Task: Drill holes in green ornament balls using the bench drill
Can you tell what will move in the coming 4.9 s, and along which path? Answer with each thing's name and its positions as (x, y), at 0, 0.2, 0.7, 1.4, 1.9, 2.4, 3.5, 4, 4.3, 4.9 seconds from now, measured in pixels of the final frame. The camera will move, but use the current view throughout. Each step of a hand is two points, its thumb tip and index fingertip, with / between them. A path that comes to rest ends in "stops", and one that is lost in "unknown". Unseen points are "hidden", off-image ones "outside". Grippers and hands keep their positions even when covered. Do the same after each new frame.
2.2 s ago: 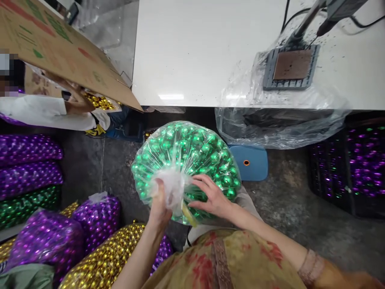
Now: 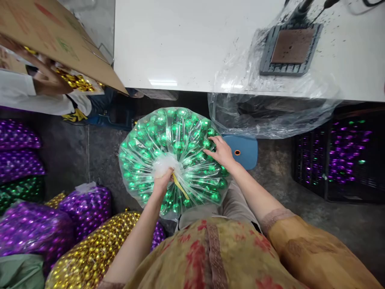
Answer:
right hand: (204, 149)/(207, 138) (203, 150)/(208, 138) (205, 151)/(209, 140) (203, 151)/(206, 138) (193, 151)/(195, 138) (188, 159)/(181, 148) (189, 156)/(175, 149) (187, 154)/(176, 145) (188, 156)/(179, 145) (189, 157)/(180, 147)

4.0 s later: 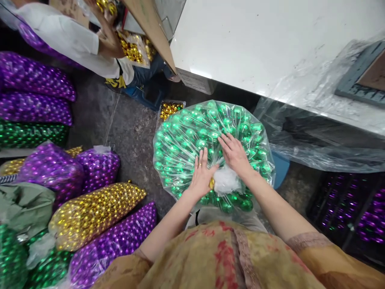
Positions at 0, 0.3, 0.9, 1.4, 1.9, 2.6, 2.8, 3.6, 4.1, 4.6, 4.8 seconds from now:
clear plastic bag of green ornament balls: (213, 157) (213, 156) (213, 156) (211, 156) (212, 156) (212, 157) (212, 157) (212, 157) (199, 161) stops
yellow tie strip: (212, 184) (212, 184) (212, 184) (212, 184) (212, 184) (212, 184) (212, 184) (214, 189) (191, 192) (191, 189) (191, 187)
left hand: (214, 179)/(221, 166) (211, 180)/(220, 167) (215, 181)/(220, 167) (214, 181)/(220, 167) (214, 179)/(220, 167) (216, 181)/(221, 165) (216, 181)/(221, 165) (220, 178)/(222, 167) (205, 170)/(205, 171) (193, 163)/(198, 166) (199, 166)/(202, 165)
right hand: (225, 150)/(218, 137) (224, 152)/(219, 139) (224, 154)/(219, 140) (229, 153)/(228, 140) (225, 138)/(228, 127) (203, 154)/(205, 140) (202, 154)/(204, 140) (189, 158)/(183, 148) (218, 146)/(217, 146) (203, 183)/(202, 177) (205, 180)/(204, 176)

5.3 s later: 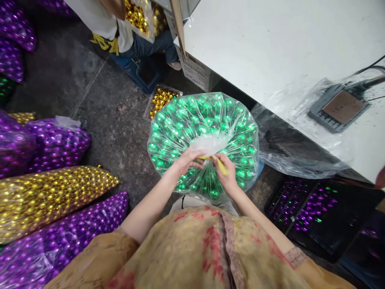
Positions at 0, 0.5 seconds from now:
right hand: (213, 158)/(209, 159) (220, 158)/(217, 157)

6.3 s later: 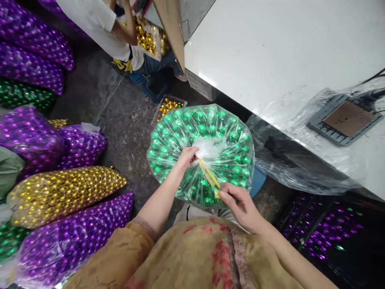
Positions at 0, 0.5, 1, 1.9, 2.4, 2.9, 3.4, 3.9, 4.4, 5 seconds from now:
yellow tie strip: (208, 175) (199, 181) (187, 187) (220, 148) (211, 157) (224, 155) (230, 151) (224, 152) (220, 147) (215, 142)
left hand: (201, 148)/(199, 154) (203, 150)/(204, 156) (204, 152)/(202, 158) (203, 167)/(202, 166) (203, 165)/(203, 164) (205, 162)/(204, 162) (206, 163)/(205, 160) (208, 161)/(207, 162) (210, 160)/(206, 161) (205, 162)/(207, 161)
right hand: (221, 190)/(227, 204) (209, 168)/(206, 166) (202, 172)/(199, 171) (207, 162)/(208, 166) (203, 171)/(207, 172) (215, 162)/(214, 163) (220, 160)/(217, 160) (215, 159)/(215, 164) (218, 161)/(223, 154) (208, 162)/(206, 163)

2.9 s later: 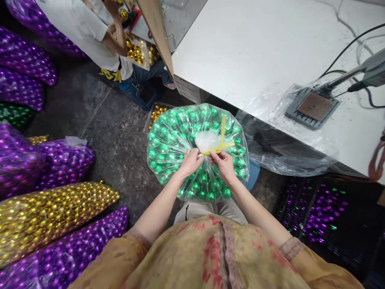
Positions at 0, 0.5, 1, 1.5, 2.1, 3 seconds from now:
yellow tie strip: (220, 144) (224, 139) (219, 141) (214, 140) (209, 134) (215, 144)
right hand: (212, 150)/(211, 153) (217, 146)/(213, 149) (212, 146)/(212, 152) (215, 147)/(218, 141) (205, 153)/(203, 155) (208, 147)/(208, 157)

